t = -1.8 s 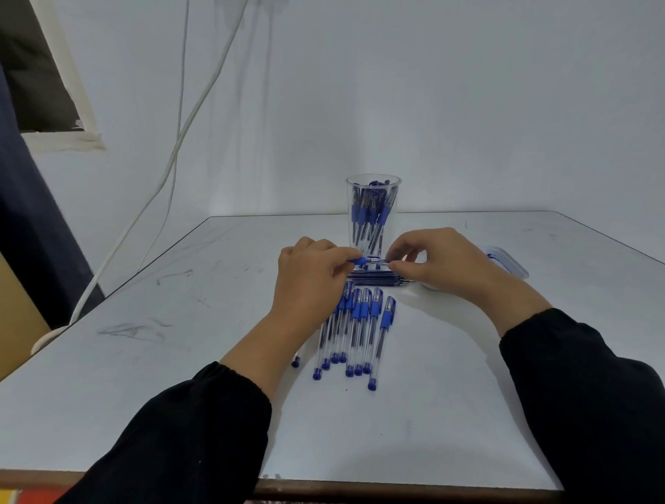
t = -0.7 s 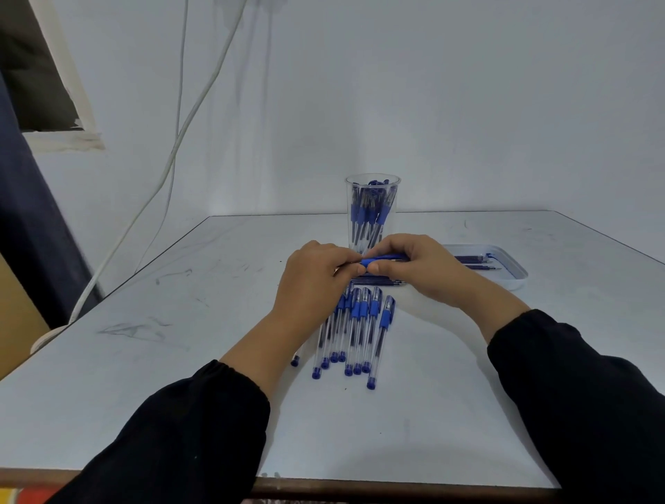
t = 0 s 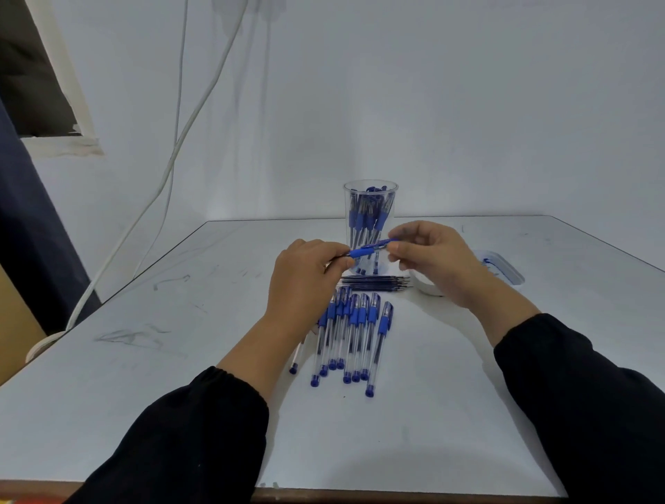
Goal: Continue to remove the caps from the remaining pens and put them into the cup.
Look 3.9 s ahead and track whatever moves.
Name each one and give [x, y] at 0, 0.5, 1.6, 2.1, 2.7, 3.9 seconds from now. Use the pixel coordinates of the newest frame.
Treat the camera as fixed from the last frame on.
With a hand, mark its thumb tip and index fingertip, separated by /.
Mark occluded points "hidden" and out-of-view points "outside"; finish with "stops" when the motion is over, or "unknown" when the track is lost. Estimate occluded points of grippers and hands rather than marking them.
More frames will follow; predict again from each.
clear pen with blue grip: [351, 254] [417, 159] [375, 215] hidden hidden hidden
clear pen cap with blue clip: [384, 243] [456, 148] hidden hidden hidden hidden
clear pen with blue grip: [300, 348] [300, 348] [300, 348] [300, 348] [309, 337] [324, 294]
clear pen cap with blue clip: hidden [316, 298] hidden hidden [310, 307] [380, 281]
left hand: [348, 254]/[349, 245] [367, 225]/[337, 195] [377, 227]/[344, 200] [341, 283]/[339, 279] [306, 301]/[318, 297] [370, 279]/[372, 276]
right hand: [389, 248]/[388, 239] [467, 150]/[474, 140] [394, 165]/[388, 171] [400, 250]/[393, 254] [386, 274]/[380, 281] [375, 283]/[367, 274]

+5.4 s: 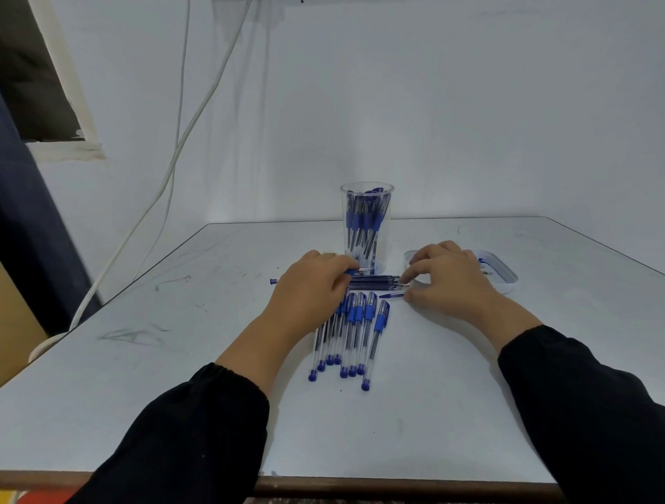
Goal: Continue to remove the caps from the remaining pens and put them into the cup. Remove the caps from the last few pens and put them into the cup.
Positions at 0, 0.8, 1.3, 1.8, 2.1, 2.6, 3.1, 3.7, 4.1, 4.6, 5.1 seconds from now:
clear pen with blue grip: [320, 275] [334, 277] [333, 276] [334, 277] [334, 277] [323, 276] [325, 276] [328, 273] [296, 258] stops
small silver pen tip: hidden [376, 274] [376, 273] [378, 274] [377, 275] [394, 283] [399, 299] stops
thin blue ink refill: hidden hidden hidden hidden hidden hidden hidden [375, 271] [389, 264] [369, 276] [369, 276]
left hand: [345, 269]/[357, 258] [359, 268]/[364, 266] [360, 268]/[365, 263] [359, 268]/[363, 263] [359, 268]/[364, 266] [352, 264]/[354, 260] [351, 267]/[355, 263] [347, 266]/[357, 258] [310, 252]/[320, 246] [313, 252]/[324, 246] [314, 253]/[326, 248]
right hand: [403, 285]/[397, 277] [370, 276]/[371, 264] [372, 270]/[371, 267] [376, 262]/[371, 276] [374, 277]/[374, 271] [395, 284]/[388, 281] [396, 290]/[391, 289] [380, 268]/[376, 265] [413, 256]/[408, 259] [392, 267]/[386, 266] [388, 269]/[383, 268]

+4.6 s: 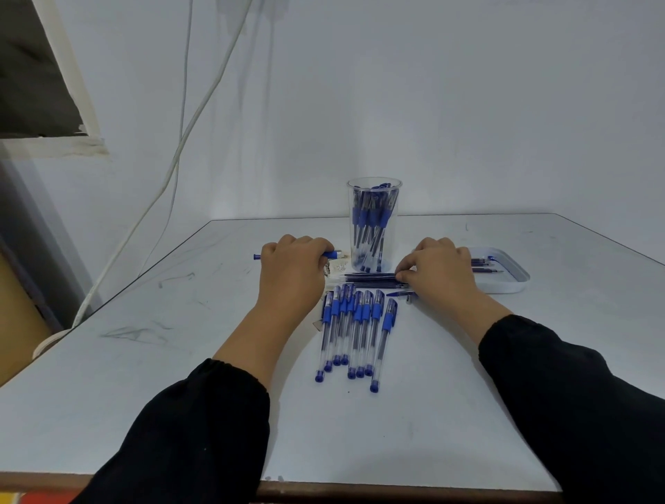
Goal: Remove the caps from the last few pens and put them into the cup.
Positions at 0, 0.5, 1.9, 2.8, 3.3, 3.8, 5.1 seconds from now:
clear pen with blue grip: [301, 256] [303, 257] [330, 263] [334, 260] [336, 263] [326, 259] [338, 263]
thin blue ink refill: hidden hidden [447, 254] [396, 256] [394, 261] [388, 254] [380, 262]
left hand: [319, 249]/[330, 243] [320, 250]/[332, 245] [334, 256]/[347, 244] [338, 254]/[349, 243] [342, 257]/[355, 246] [332, 252]/[343, 242] [343, 257]/[356, 246]
right hand: [400, 265]/[393, 264] [396, 267]/[390, 265] [455, 246]/[449, 251] [407, 243]/[398, 247] [401, 233]/[388, 226] [420, 248]/[415, 252] [398, 285]/[397, 284]

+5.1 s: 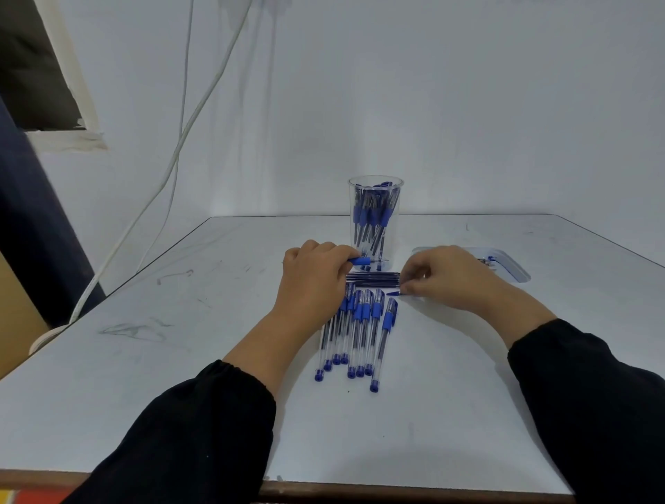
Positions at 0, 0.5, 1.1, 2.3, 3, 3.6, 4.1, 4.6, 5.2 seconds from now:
clear pen cap with blue clip: [396, 294] [396, 294] [396, 294] [396, 294] [396, 294] [403, 294] [391, 266] [387, 267] [384, 269]
small silver pen tip: [404, 291] [385, 256] [383, 255] [385, 255] [385, 256] [376, 258] [376, 265] hidden hidden
left hand: [343, 256]/[357, 245] [342, 253]/[354, 244] [349, 255]/[359, 244] [354, 257]/[364, 245] [353, 257]/[363, 245] [343, 256]/[354, 244] [345, 257]/[357, 246] [356, 263]/[365, 251] [373, 265]/[375, 254]
right hand: [398, 284]/[397, 283] [388, 259]/[392, 252] [386, 256]/[383, 253] [384, 248]/[380, 264] [384, 249]/[380, 265] [406, 292]/[399, 286] [398, 262]/[392, 259] [388, 266]/[383, 262] [385, 278]/[391, 257]

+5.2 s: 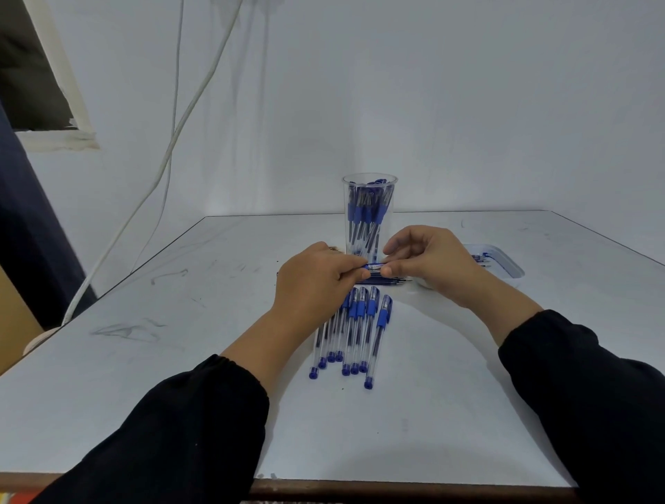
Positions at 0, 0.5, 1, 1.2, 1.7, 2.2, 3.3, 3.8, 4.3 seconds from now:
clear pen with blue grip: [337, 270] [337, 269] [339, 262] [340, 264] [390, 198] [380, 174] hidden hidden hidden
clear pen cap with blue clip: [377, 266] [379, 265] [377, 258] [378, 260] [429, 185] [400, 150] hidden hidden hidden
clear pen with blue grip: [377, 342] [377, 342] [377, 342] [377, 342] [377, 342] [377, 342] [377, 342] [376, 349] [373, 284]
clear pen cap with blue clip: [387, 304] [387, 304] [387, 304] [387, 304] [387, 304] [387, 304] [387, 304] [395, 303] [393, 277]
left hand: [367, 263]/[369, 251] [368, 262]/[369, 248] [370, 260]/[367, 251] [366, 262]/[362, 252] [338, 221]/[330, 200] [390, 212]/[354, 189] [395, 300]/[378, 299] [396, 299]/[375, 301] [384, 277]/[372, 286]
right hand: [380, 275]/[385, 254] [380, 273]/[387, 256] [383, 264]/[382, 244] [384, 252]/[383, 254] [444, 181]/[444, 180] [410, 136]/[412, 131] [420, 240]/[413, 245] [408, 251]/[402, 255] [393, 282]/[387, 273]

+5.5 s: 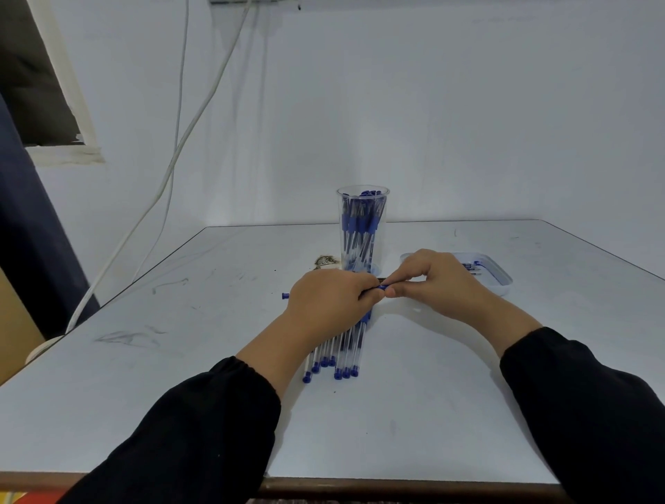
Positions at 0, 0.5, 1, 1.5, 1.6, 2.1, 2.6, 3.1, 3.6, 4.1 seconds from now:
clear pen with blue grip: [338, 291] [312, 285] [317, 281] [338, 278] [341, 279] [341, 277] [341, 278] [340, 277] [340, 277] [330, 276]
clear pen cap with blue clip: [381, 286] [396, 292] [395, 302] stops
small silver pen tip: hidden hidden hidden [376, 278] [378, 280] [379, 276] [378, 277] [378, 276] [378, 276] [393, 276]
left hand: [382, 282]/[368, 294] [351, 263]/[350, 274] [340, 273]/[349, 266] [356, 276]/[366, 267] [361, 278]/[367, 273] [361, 269]/[368, 267] [363, 270]/[369, 268] [362, 269]/[369, 267] [362, 270]/[369, 267] [353, 267]/[359, 265]
right hand: [382, 290]/[378, 281] [403, 290]/[399, 288] [396, 296]/[398, 295] [383, 264]/[385, 283] [378, 267]/[380, 288] [378, 265]/[377, 283] [379, 267]/[374, 276] [379, 267]/[376, 275] [382, 268]/[377, 271] [393, 274]/[388, 270]

